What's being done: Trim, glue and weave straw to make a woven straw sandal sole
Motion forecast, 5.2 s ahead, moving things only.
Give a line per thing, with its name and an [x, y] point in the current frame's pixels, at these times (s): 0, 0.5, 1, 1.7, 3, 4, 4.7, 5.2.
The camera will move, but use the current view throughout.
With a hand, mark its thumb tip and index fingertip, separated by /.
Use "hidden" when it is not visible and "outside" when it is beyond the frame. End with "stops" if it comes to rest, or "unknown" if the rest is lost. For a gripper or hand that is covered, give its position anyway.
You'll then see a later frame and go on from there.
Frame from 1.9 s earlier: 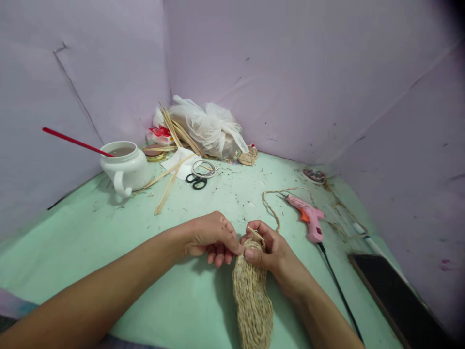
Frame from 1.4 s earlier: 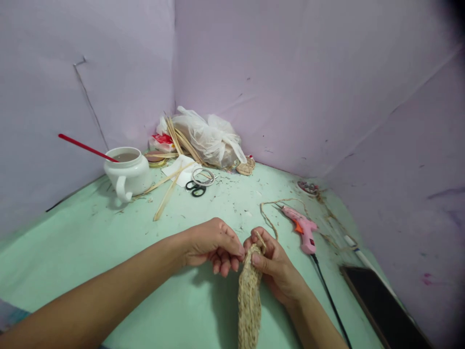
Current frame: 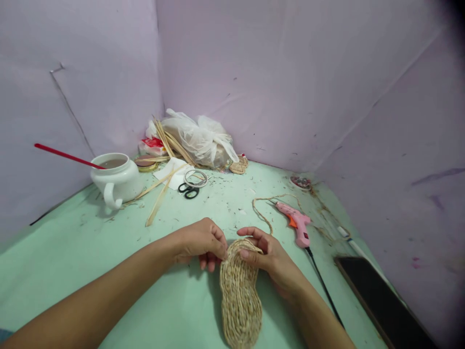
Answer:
woven straw sandal sole: [240, 293] [240, 293] [246, 255] [250, 246] [253, 277] [239, 264] [232, 254] [240, 260]
small wooden stick: [260, 240] [267, 236] [273, 233] [278, 241] hidden [268, 226] [259, 244] [267, 239]
left hand: [226, 259]/[225, 258] [227, 260]/[226, 260] [243, 270]/[242, 258] [233, 253]/[247, 257] [237, 265]/[240, 265] [231, 240]/[225, 242] [224, 227]/[222, 225] [244, 251]/[244, 230]
right hand: [238, 254]/[240, 236] [237, 257]/[240, 236] [262, 247]/[269, 235] [259, 255]/[272, 243] [257, 246]/[258, 227] [266, 228]/[269, 222] [250, 243]/[252, 236] [261, 234]/[260, 230]

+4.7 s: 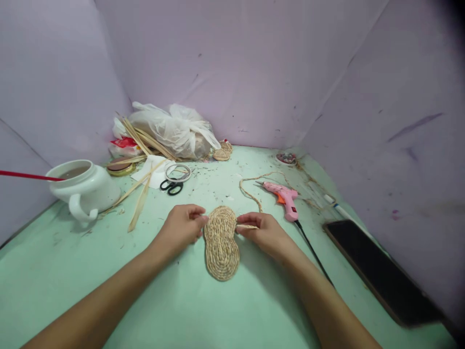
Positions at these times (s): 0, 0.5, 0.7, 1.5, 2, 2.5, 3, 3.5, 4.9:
woven straw sandal sole: [221, 242] [230, 246] [227, 244] [229, 243] [230, 234] [215, 217] [219, 218] [230, 239] [230, 247]
small wooden stick: [246, 227] [255, 220] [261, 214] [259, 217] [259, 215] [266, 212] [263, 213] [252, 219] [251, 221]
left hand: [209, 217]/[207, 215] [233, 237]/[232, 216] [224, 225]/[225, 208] [226, 235]/[230, 221] [245, 251]/[228, 215] [205, 209]/[214, 208] [206, 214]/[218, 210] [217, 233]/[224, 231] [213, 226]/[215, 224]
right hand: [237, 227]/[239, 220] [249, 216]/[248, 212] [253, 212]/[250, 212] [250, 217]/[247, 213] [252, 217]/[248, 213] [257, 211]/[253, 209] [253, 212]/[249, 211] [243, 218]/[238, 221] [240, 224]/[238, 227]

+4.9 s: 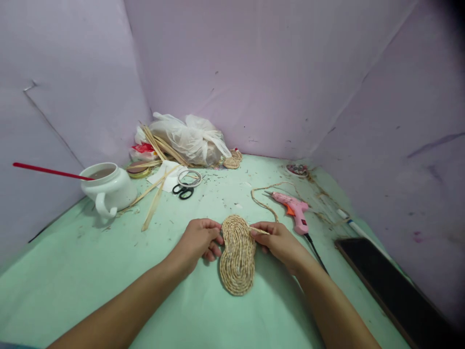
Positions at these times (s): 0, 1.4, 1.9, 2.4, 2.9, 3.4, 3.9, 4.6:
woven straw sandal sole: [237, 255] [223, 266] [226, 264] [226, 267] [231, 264] [230, 271] [231, 263] [243, 246]
small wooden stick: [259, 231] [273, 230] [253, 226] [220, 219] [228, 223] [224, 230] [243, 222] [246, 207]
left hand: [221, 232]/[223, 231] [223, 234]/[225, 230] [209, 230]/[210, 235] [211, 240]/[211, 245] [214, 241]/[216, 244] [213, 243]/[216, 246] [213, 238]/[217, 239] [177, 184]/[179, 188]
right hand: [249, 233]/[246, 235] [261, 230]/[258, 228] [258, 218]/[253, 233] [222, 224]/[215, 226] [227, 225]/[221, 228] [225, 232]/[218, 236] [233, 225]/[235, 225] [238, 218]/[246, 216]

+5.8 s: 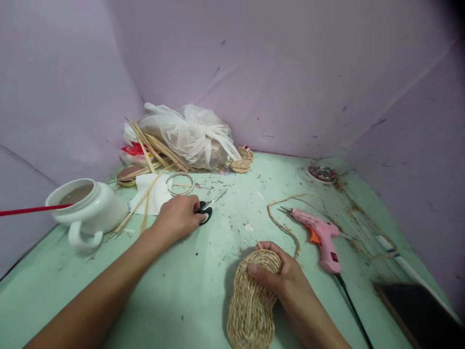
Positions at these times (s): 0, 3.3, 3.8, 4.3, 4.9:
woven straw sandal sole: [254, 299] [277, 274] [276, 281] [274, 278] [276, 273]
black-handled scissors: [206, 207] [230, 279] [228, 263] [226, 251] [235, 264]
small wooden stick: [259, 245] [304, 255] [297, 257] [302, 242] [304, 247]
left hand: [203, 214]/[198, 212] [239, 285]/[243, 291] unknown
right hand: [248, 264]/[257, 253] [287, 259]/[291, 261] [279, 263]/[281, 265] [288, 252]/[289, 247] [288, 253]/[289, 252]

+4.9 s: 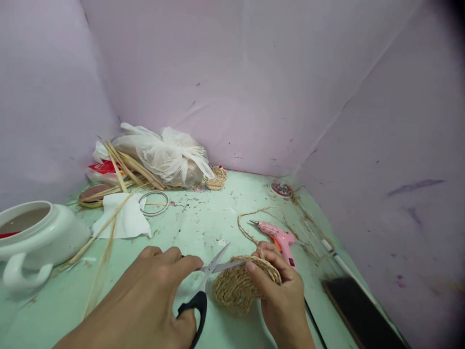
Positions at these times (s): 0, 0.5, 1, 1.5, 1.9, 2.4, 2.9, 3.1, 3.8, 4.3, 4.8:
woven straw sandal sole: [241, 284] [240, 285] [240, 285] [239, 285] [239, 285] [238, 287] [237, 287] [239, 288] [234, 297] [234, 300] [240, 292]
black-handled scissors: [204, 280] [205, 281] [202, 280] [205, 280] [205, 281] [198, 284] [199, 291] [207, 289] [204, 281] [209, 280] [216, 283]
small wooden stick: [262, 255] [261, 256] [262, 256] [261, 256] [261, 257] [258, 262] [257, 264] [259, 265] [260, 253] [255, 252] [262, 251]
left hand: [183, 307]/[203, 272] [187, 305]/[200, 298] [189, 302]/[200, 307] [188, 304]/[198, 308] [188, 308]/[196, 311] [184, 306]/[197, 313] [179, 314]/[189, 318] [186, 320]/[191, 312] [200, 293]/[202, 297] [197, 308]/[197, 296] [202, 312]/[204, 293]
right hand: [249, 263]/[250, 262] [247, 264]/[250, 265] [249, 263]/[251, 263] [248, 264]/[251, 264] [247, 265]/[251, 268] [245, 269]/[247, 273] [245, 270]/[246, 275] [245, 270]/[248, 272] [245, 265]/[251, 262] [240, 265]/[248, 258] [248, 261]/[255, 259]

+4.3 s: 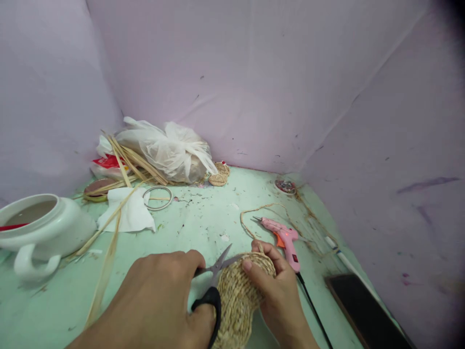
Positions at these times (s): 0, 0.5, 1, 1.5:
woven straw sandal sole: [239, 294] [245, 286] [239, 294] [242, 282]
black-handled scissors: [214, 273] [221, 276] [198, 270] [199, 271]
left hand: [203, 300]/[202, 289] [208, 305]/[209, 286] [201, 282]/[205, 282] [180, 295]/[191, 292]
right hand: [245, 260]/[253, 253] [253, 256]/[260, 254] [252, 268]/[259, 262] [250, 258]/[257, 255]

